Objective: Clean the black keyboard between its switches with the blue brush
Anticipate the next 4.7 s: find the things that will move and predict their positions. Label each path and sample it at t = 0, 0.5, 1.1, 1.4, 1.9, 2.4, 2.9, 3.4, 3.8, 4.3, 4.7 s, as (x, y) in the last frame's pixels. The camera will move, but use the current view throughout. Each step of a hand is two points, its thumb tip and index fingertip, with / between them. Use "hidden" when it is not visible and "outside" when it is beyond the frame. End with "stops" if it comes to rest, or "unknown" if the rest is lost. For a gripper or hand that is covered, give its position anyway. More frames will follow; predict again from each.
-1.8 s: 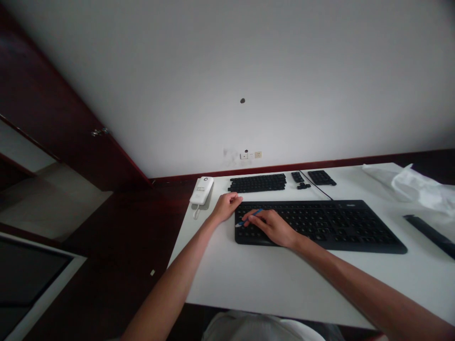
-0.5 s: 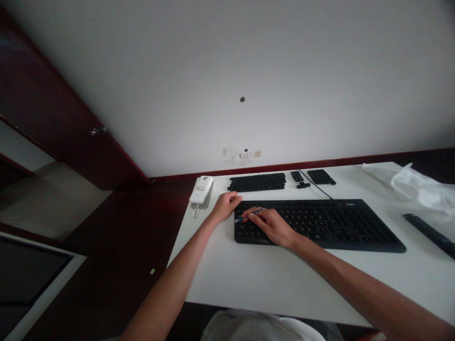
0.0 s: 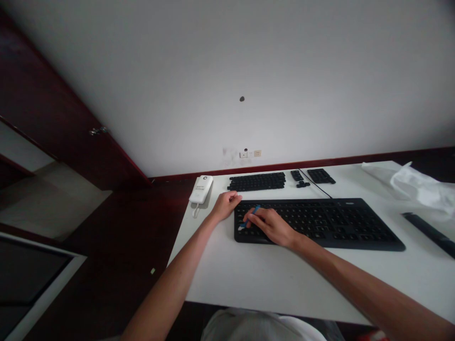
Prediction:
small blue brush: (250, 218) (263, 209) (249, 223) (250, 224) (247, 224) (248, 225) (253, 212) (256, 210) (251, 214) stops
right hand: (248, 214)/(244, 222) (261, 209)/(256, 215) (246, 227)/(244, 226) (247, 227)/(245, 226) (245, 226)/(243, 226) (245, 227)/(245, 227) (251, 214)/(247, 216) (254, 206)/(251, 214) (251, 211)/(247, 223) (249, 215)/(242, 222) (248, 214)/(241, 217)

